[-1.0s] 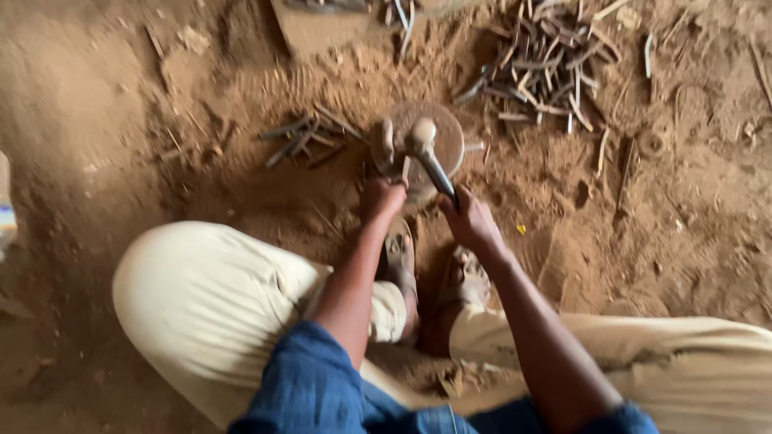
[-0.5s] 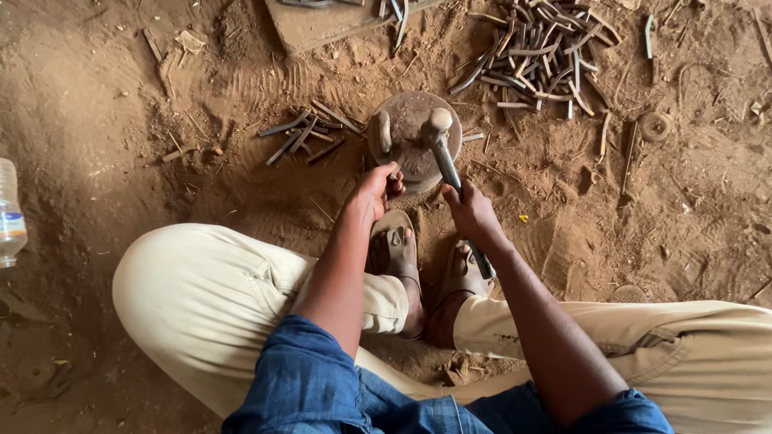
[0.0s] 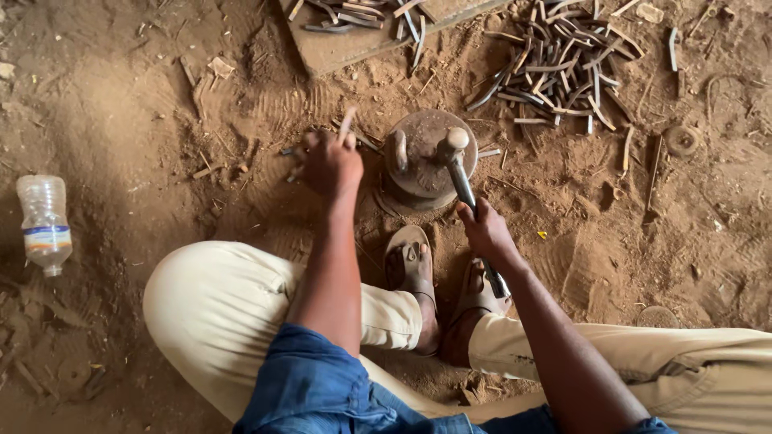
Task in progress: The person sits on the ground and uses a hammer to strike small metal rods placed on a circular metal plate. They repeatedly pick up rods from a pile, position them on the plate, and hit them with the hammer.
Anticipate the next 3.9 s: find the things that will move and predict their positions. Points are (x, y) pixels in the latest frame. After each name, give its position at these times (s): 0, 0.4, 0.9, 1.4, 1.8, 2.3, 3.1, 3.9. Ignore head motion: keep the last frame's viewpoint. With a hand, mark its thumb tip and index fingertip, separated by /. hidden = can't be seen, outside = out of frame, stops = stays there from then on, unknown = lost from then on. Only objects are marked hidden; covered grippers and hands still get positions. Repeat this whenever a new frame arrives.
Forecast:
ball-peen hammer: (463, 190) (462, 190) (458, 230) (459, 211) (464, 196) (480, 192) (463, 202) (466, 230)
short rusty metal rod: (408, 6) (408, 6) (408, 6) (407, 17) (395, 167) (412, 153) (419, 152) (419, 152)
left hand: (358, 145)/(341, 149) (364, 107)/(352, 100) (403, 29)/(389, 24) (381, 48)/(372, 64) (380, 157)/(376, 171) (394, 153)/(389, 174) (362, 166)/(352, 158) (431, 101)/(437, 84)
right hand: (460, 205)/(469, 216) (455, 215)/(466, 226) (454, 261)/(461, 263) (454, 246)/(464, 251) (450, 223)/(461, 227) (467, 211)/(463, 218) (447, 209)/(448, 216) (649, 415)/(638, 401)

